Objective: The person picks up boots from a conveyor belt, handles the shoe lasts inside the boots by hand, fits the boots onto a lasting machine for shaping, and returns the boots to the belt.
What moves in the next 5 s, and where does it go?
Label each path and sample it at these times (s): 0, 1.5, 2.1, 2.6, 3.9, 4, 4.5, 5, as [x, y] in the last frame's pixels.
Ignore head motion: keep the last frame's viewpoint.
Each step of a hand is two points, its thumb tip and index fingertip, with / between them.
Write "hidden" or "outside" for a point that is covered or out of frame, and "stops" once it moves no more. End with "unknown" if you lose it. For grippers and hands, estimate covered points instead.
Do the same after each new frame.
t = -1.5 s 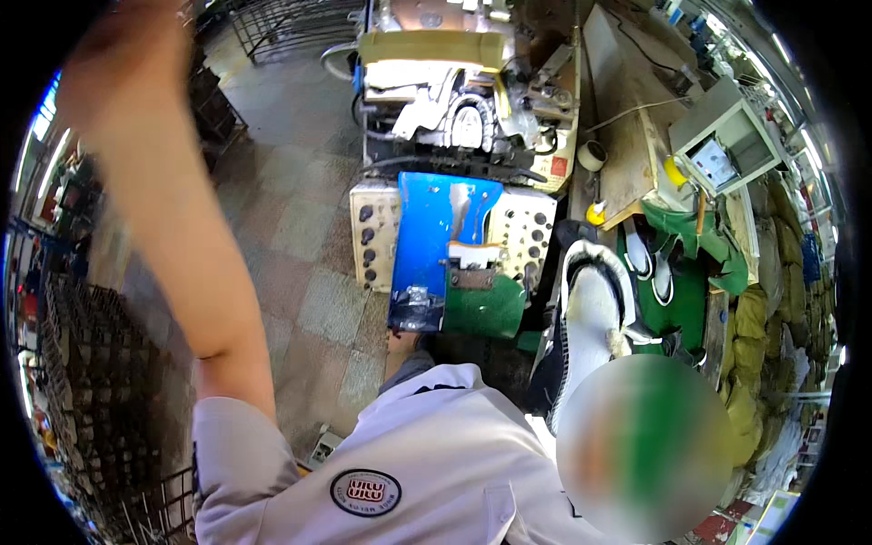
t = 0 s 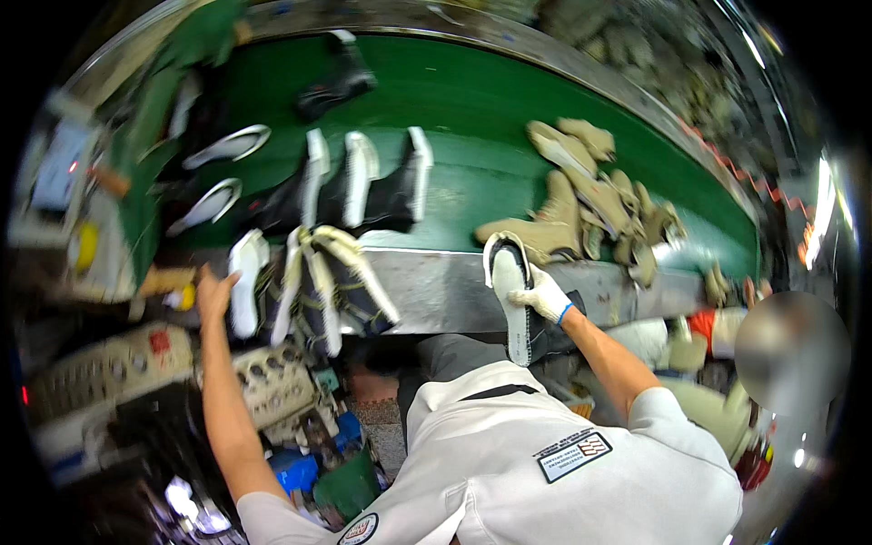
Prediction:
black boot with white insole: [512, 297] [584, 319] [584, 319] hidden hidden hidden hidden hidden
black boot with white insole: [249, 282] [492, 334] [458, 416] [464, 381] [442, 445] [443, 448] [437, 462] [411, 486]
left hand: [233, 282]/[202, 268] [497, 304]/[480, 280] [419, 370]/[390, 345] [404, 369]/[397, 370] [359, 450]/[356, 438] [359, 455]/[358, 441] [341, 452]/[342, 447] [329, 479]/[336, 478]
right hand: [509, 294]/[509, 265] [492, 357]/[469, 297] [454, 435]/[438, 380] [471, 394]/[440, 359] [453, 464]/[423, 440] [452, 465]/[422, 441] [450, 496]/[424, 476] [426, 513]/[378, 493]

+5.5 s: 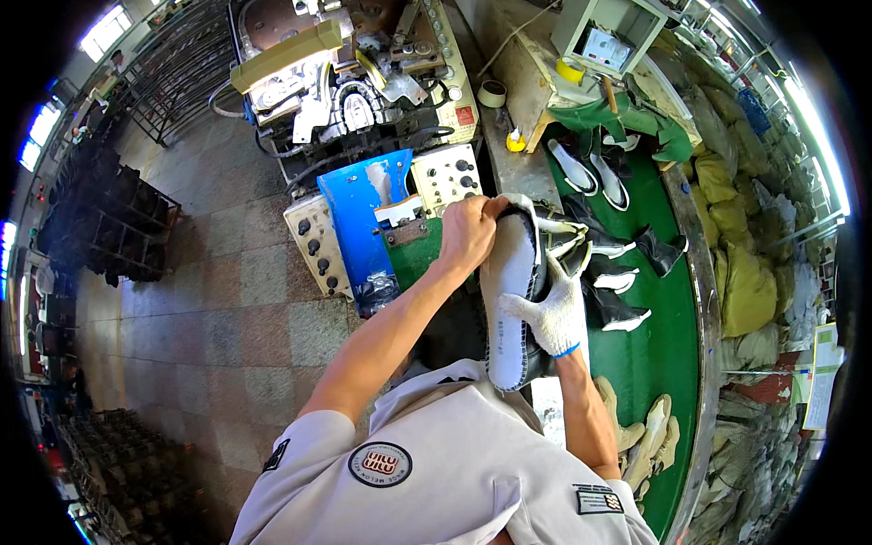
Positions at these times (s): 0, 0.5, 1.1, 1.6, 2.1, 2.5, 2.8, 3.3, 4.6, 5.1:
black boot with white insole: [514, 293] [504, 285] [525, 290] [532, 289] [542, 306] [530, 307] [538, 310] [534, 320] [583, 451] [558, 501]
left hand: [500, 199]/[490, 211] [492, 212]/[485, 230] [511, 219]/[491, 235] [501, 195]/[511, 211] [534, 220]/[525, 246] [520, 220]/[498, 233] [499, 217]/[507, 221] [500, 235]/[505, 231] [539, 296]/[517, 304] [544, 343]/[528, 343]
right hand: [506, 300]/[527, 253] [494, 291]/[522, 247] [521, 305]/[530, 259] [533, 309]/[542, 269] [541, 328]/[555, 286] [530, 321]/[548, 281] [542, 323]/[553, 292] [537, 343]/[541, 294] [579, 457]/[612, 450] [556, 502]/[566, 515]

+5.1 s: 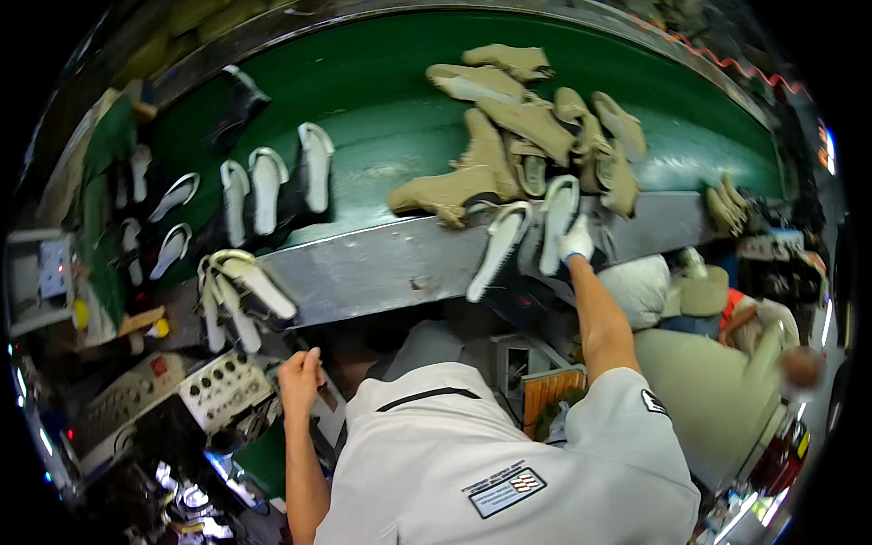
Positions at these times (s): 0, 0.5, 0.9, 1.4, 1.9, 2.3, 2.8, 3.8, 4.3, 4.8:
tall black leather boot: [311, 174] [311, 174] [311, 174] [311, 174] [311, 174] [311, 174] [311, 174] [268, 173] [145, 444] [187, 498]
left hand: [315, 349]/[318, 367] [279, 384]/[279, 383] [259, 461]/[256, 460] [239, 459]/[235, 457] [207, 524]/[200, 543] outside [232, 452]/[234, 456] [231, 455]/[235, 459] [153, 459]/[156, 447] [192, 517]/[184, 508]
right hand: [557, 234]/[580, 216] [457, 217]/[464, 190] [400, 268]/[404, 248] [397, 288]/[404, 276] [393, 292]/[403, 283] [391, 289]/[403, 280] [364, 275]/[381, 270] [295, 160]/[297, 117] [166, 398]/[123, 397] [195, 479]/[164, 480]

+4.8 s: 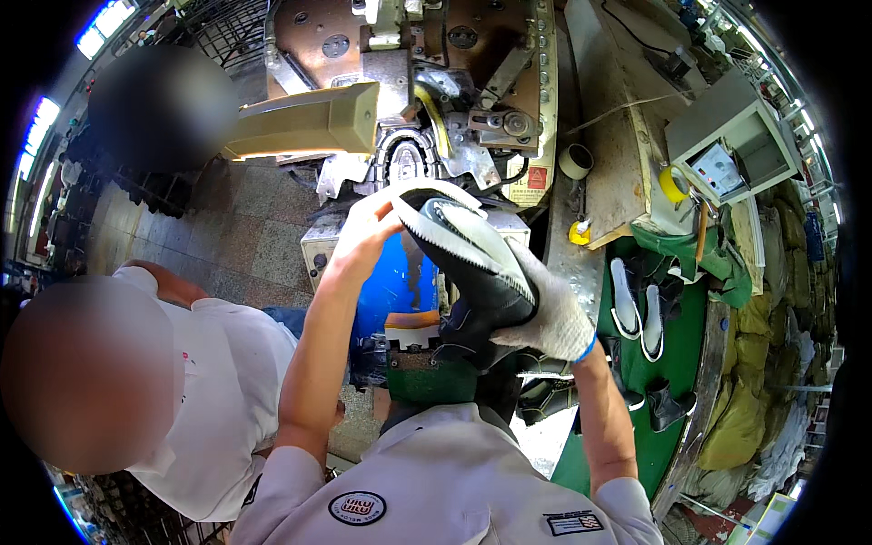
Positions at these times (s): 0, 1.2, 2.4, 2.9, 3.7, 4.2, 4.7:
tall black leather boot: [470, 272] [436, 268] [423, 269] stops
left hand: [414, 214]/[426, 190] [385, 217]/[377, 195] [390, 223]/[407, 229] [397, 228]/[410, 229] [396, 229]/[410, 232] [385, 222]/[415, 230] [382, 220]/[412, 230]
right hand: [499, 336]/[511, 239] [444, 211]/[440, 201] [436, 213]/[435, 207] [437, 213]/[437, 208] [435, 227]/[435, 212] [435, 233]/[440, 213] [436, 219]/[435, 234]

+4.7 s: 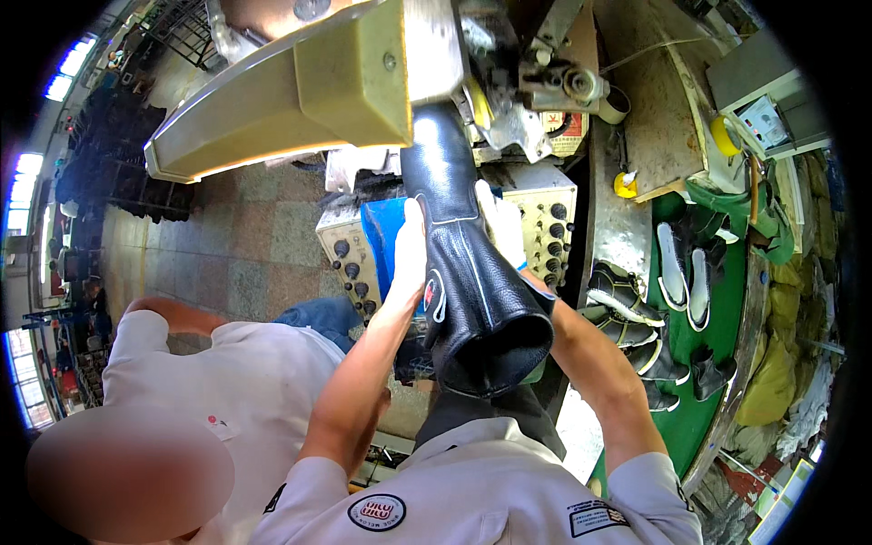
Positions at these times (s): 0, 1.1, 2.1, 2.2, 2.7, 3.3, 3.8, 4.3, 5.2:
tall black leather boot: [463, 248] [486, 286] [472, 243] [471, 244] [477, 232] [497, 318] [401, 398] [415, 363] [417, 360]
left hand: [408, 200]/[447, 205] [525, 340]/[442, 290] [488, 321]/[473, 282] [486, 322]/[475, 283] [489, 298]/[502, 276] [380, 411]/[348, 381] [293, 391]/[319, 351] [334, 366]/[345, 333] [335, 368]/[353, 324]
right hand: [476, 191]/[475, 207] [588, 339]/[576, 323] [591, 343]/[579, 330] [590, 342]/[578, 329] [582, 306]/[558, 299] [529, 372]/[587, 268] [524, 388]/[442, 390] [510, 364]/[422, 346] [514, 357]/[441, 342]

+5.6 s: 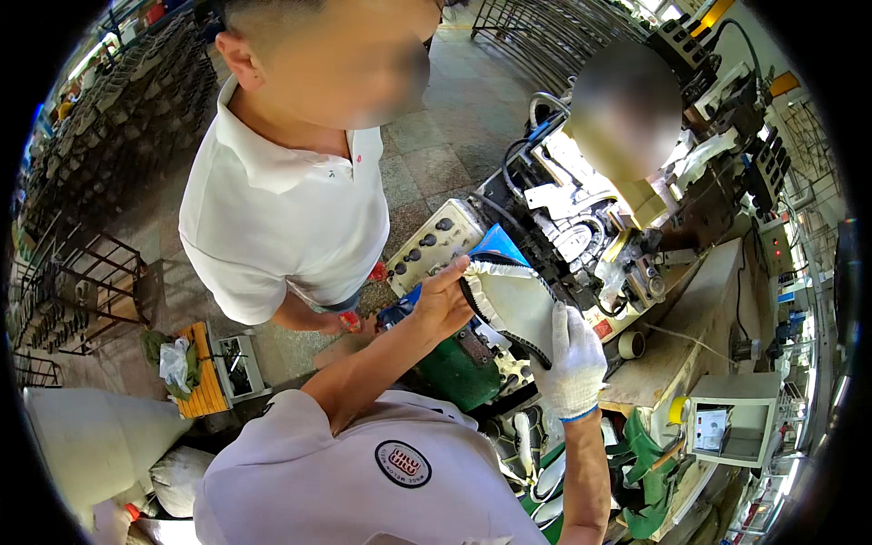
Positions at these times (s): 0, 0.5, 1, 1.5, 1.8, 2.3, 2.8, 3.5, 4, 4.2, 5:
tall black leather boot: [511, 305] [537, 310] [562, 329] [580, 341] [591, 349] [605, 363] [621, 385] [550, 484] [376, 535] [339, 513] [373, 530]
left hand: [463, 255]/[491, 261] [514, 266]/[521, 260] [564, 295]/[566, 276] [596, 317]/[598, 292] [612, 339]/[617, 306] [614, 352]/[616, 339] [614, 410]/[628, 366] [572, 465]/[590, 450] [525, 444]/[529, 439] [513, 461]/[516, 456] [473, 456]/[476, 449]
right hand: [542, 357]/[561, 304] [546, 363]/[585, 321] [554, 374]/[604, 346] [557, 381]/[612, 363] [560, 389]/[617, 378] [561, 396]/[619, 399] [569, 415]/[623, 426] [529, 489]/[541, 510] outside [335, 513]/[312, 514] [365, 540]/[360, 535]

